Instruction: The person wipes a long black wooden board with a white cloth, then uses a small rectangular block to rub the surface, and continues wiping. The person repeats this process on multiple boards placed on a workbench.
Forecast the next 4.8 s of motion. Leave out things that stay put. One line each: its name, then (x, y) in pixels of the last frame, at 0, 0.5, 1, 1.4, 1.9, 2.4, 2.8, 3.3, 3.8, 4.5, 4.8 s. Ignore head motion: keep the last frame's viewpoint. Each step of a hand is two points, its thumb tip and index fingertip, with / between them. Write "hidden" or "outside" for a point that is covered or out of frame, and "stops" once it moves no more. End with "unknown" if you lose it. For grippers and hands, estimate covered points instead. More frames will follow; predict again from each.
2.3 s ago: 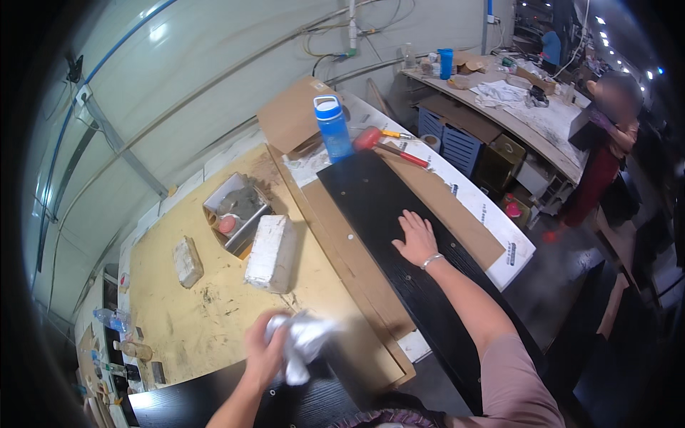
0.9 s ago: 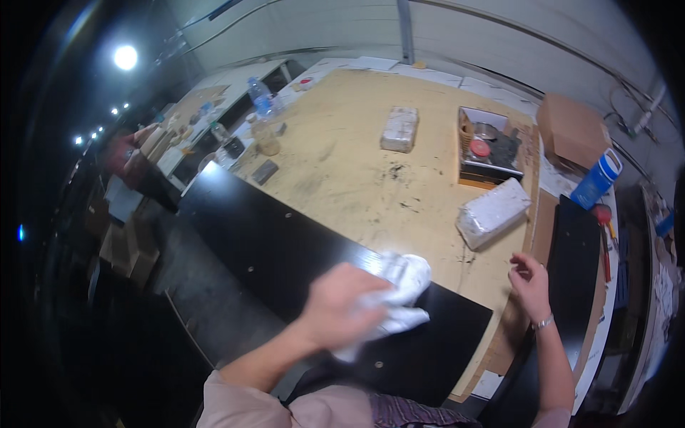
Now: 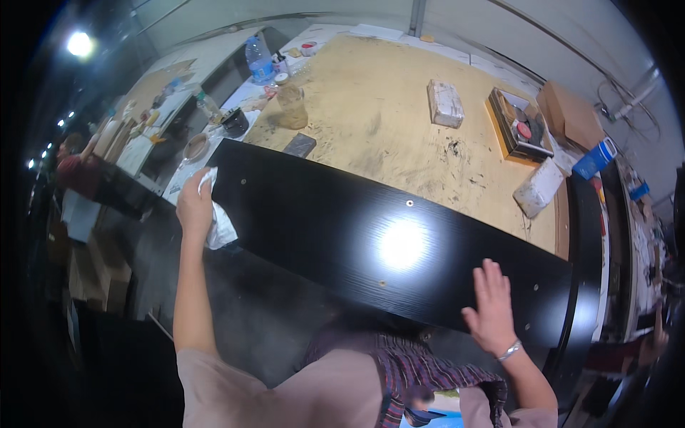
white cloth: (218, 219) (307, 202) (306, 217) (239, 214) (289, 210) (289, 210) (289, 210) (300, 192) (304, 191) (306, 189) (310, 187)
long black wooden board: (385, 244) (379, 239) (368, 237) (366, 235) (375, 231) (382, 250) (340, 225) stops
small black and grey rubbing block: hidden hidden hidden hidden hidden hidden hidden hidden (229, 162) (243, 170) (242, 151)
flat grey sanding pad: (300, 147) (300, 147) (300, 147) (300, 147) (300, 147) (300, 147) (312, 140) (326, 132) (241, 126) (285, 141) (285, 141)
left hand: (214, 183)/(213, 171) (328, 205)/(332, 190) (304, 251)/(314, 234) (234, 193)/(234, 179) (201, 167)/(201, 162) (304, 150)/(308, 140) (317, 171)/(318, 159) (315, 145)/(322, 126) (237, 138)/(242, 123) (239, 178)/(239, 168) (243, 163)/(242, 156)
right hand: (465, 312)/(479, 269) (403, 321)/(411, 280) (405, 320)/(411, 284) (408, 322)/(412, 282) (421, 328)/(442, 292) (405, 338)/(435, 314) (323, 265)/(347, 233) (270, 233)/(284, 203) (279, 235)/(291, 204) (290, 238)/(298, 206) (295, 239)/(303, 207)

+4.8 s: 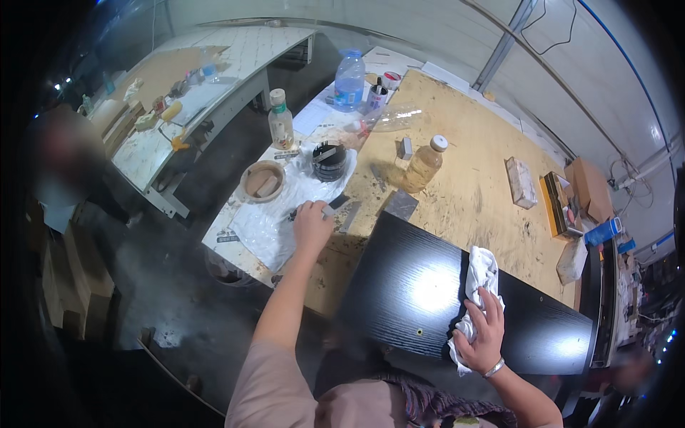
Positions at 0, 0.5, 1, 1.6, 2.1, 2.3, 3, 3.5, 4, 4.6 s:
white cloth: (479, 289) (479, 294) (479, 292) (474, 292) (503, 297) (525, 308) (526, 302) (521, 308) (532, 420) (486, 425)
small black and grey rubbing block: (335, 204) (279, 238) (279, 239) (279, 239) (279, 239) (279, 239) (279, 239) (279, 239) (279, 239) hidden
thin metal scraper blade: (350, 217) (350, 217) (362, 207) (447, 296) (437, 268) (388, 249) (295, 294) (391, 250) (497, 268) (548, 373)
left hand: (328, 217)/(326, 207) (276, 246)/(271, 233) (349, 216)/(350, 212) (422, 299)/(423, 292) (390, 263)/(387, 261) (367, 251)/(366, 248) (285, 303)/(283, 304) (352, 257)/(349, 254) (479, 282)/(476, 284) (532, 346)/(532, 349)
right hand: (455, 335)/(467, 306) (453, 336)/(465, 307) (454, 336)/(467, 308) (448, 333)/(461, 306) (481, 329)/(492, 307) (501, 331)/(513, 312) (503, 330)/(514, 310) (509, 329)/(516, 314) (540, 417)/(543, 414) (495, 420)/(496, 416)

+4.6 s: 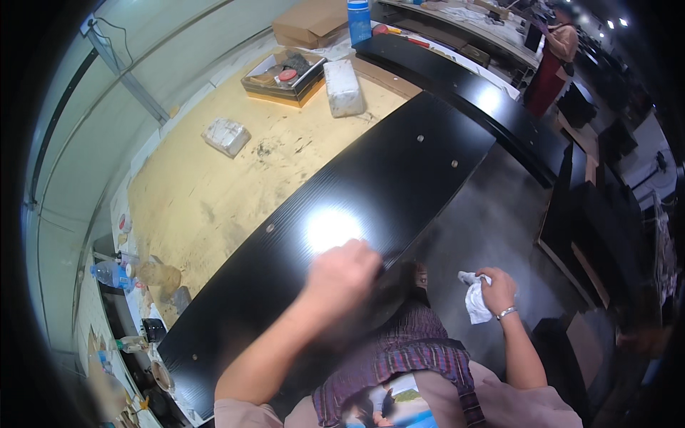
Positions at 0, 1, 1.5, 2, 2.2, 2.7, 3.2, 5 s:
white cloth: (475, 299) (496, 260) (483, 164) (484, 163) (485, 164) (486, 165) (518, 146) (264, 266)
long black wooden board: (332, 241) (332, 241) (337, 251) (342, 248) (343, 250) (345, 247) (332, 254) (332, 254)
thin metal scraper blade: (390, 261) (419, 132) (426, 93) (453, 99) (449, 100) (431, 94) hidden (198, 396)
left hand: (347, 249)/(350, 251) (419, 117)/(422, 113) (409, 117)/(417, 108) (444, 129)/(452, 121) (428, 118)/(436, 112) (418, 115)/(421, 108) (482, 168)/(489, 157) (211, 399)/(209, 398)
right hand: (483, 280)/(478, 275) (498, 247)/(495, 249) (472, 149)/(473, 150) (477, 146)/(474, 146) (477, 146)/(473, 146) (477, 144)/(474, 147) (523, 129)/(516, 132) (282, 287)/(267, 278)

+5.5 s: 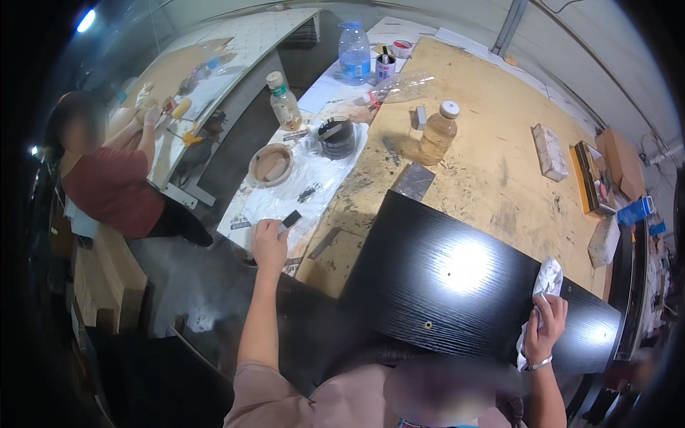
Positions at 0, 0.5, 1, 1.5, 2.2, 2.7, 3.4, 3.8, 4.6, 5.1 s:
white cloth: (545, 291) (542, 290) (542, 291) (541, 291) (542, 289) (539, 287) (532, 282) (514, 294) (443, 310) (384, 219)
long black wooden board: (487, 294) (487, 294) (487, 294) (487, 294) (487, 294) (487, 294) (476, 274) (474, 268) (481, 299) (481, 299)
small black and grey rubbing block: (289, 221) (331, 228) (361, 263) (379, 219) (362, 250) (323, 322) (388, 335) (322, 312) (535, 291) (526, 299)
left hand: (285, 231)/(277, 219) (316, 239)/(311, 227) (343, 270)/(355, 249) (362, 231)/(374, 209) (344, 263)/(355, 238) (316, 329)/(314, 309) (382, 344)/(372, 331) (333, 322)/(317, 305) (467, 328)/(470, 288) (390, 230)/(378, 192)
right hand: (535, 313)/(537, 301) (529, 311)/(533, 296) (529, 314)/(532, 298) (529, 315)/(532, 299) (529, 313)/(532, 296) (526, 311)/(529, 294) (520, 310)/(523, 293) (501, 323)/(504, 303) (533, 296)/(528, 280) (523, 308)/(521, 298)

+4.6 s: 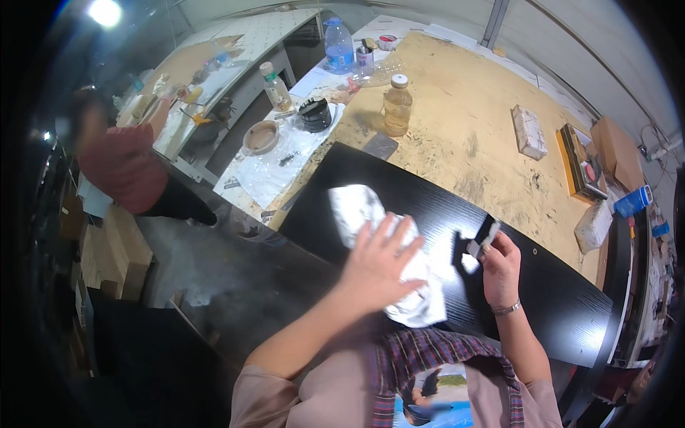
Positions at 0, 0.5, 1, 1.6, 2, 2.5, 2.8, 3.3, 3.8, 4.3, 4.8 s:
white cloth: (385, 251) (339, 170) (266, 199) (257, 217) (256, 190) (307, 164) (460, 207) (546, 257) (542, 255) stops
long black wooden board: (444, 257) (444, 257) (444, 257) (444, 257) (444, 257) (444, 257) (444, 257) (475, 290) (469, 287) (466, 284) (468, 279)
small black and grey rubbing block: (484, 241) (473, 249) (419, 185) (441, 175) (483, 207) (531, 237) (560, 255) (610, 300) (607, 300) stops
left hand: (411, 275)/(412, 232) (343, 180)/(335, 148) (260, 183)/(260, 171) (249, 206)/(252, 192) (246, 178)/(252, 162) (300, 153)/(307, 128) (459, 205)/(470, 178) (542, 261)/(554, 250) (539, 258)/(550, 246) stops
right hand: (482, 247)/(478, 231) (471, 258)/(471, 250) (415, 197)/(422, 185) (425, 179)/(432, 183) (480, 214)/(483, 220) (531, 244)/(532, 252) (563, 264)/(564, 270) (608, 302)/(608, 301) (605, 304)/(606, 296) (604, 305)/(606, 298) (605, 309)/(606, 302)

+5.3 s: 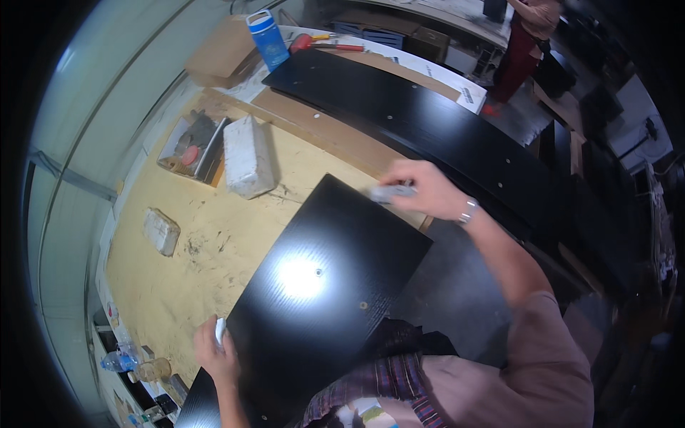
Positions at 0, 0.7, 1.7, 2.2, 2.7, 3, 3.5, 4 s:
white cloth: (221, 332) (220, 332) (216, 331) (217, 332) (219, 325) (222, 324) (227, 372) (223, 409)
long black wooden board: (300, 310) (298, 308) (298, 310) (299, 308) (300, 303) (300, 308) (289, 334) (289, 334)
small black and grey rubbing block: (392, 193) (352, 184) (434, 255) (439, 246) (418, 289) (409, 287) (256, 399) outside
left hand: (225, 332)/(214, 319) (224, 334)/(214, 320) (222, 332)/(212, 318) (221, 332)/(212, 318) (222, 329)/(213, 315) (225, 332)/(215, 317) (261, 412)/(235, 398) outside
right hand: (397, 206)/(386, 193) (358, 191)/(345, 182) (434, 262)/(432, 246) (432, 258)/(435, 240) (420, 290)/(414, 270) (414, 292)/(402, 267) (258, 409)/(248, 379) outside

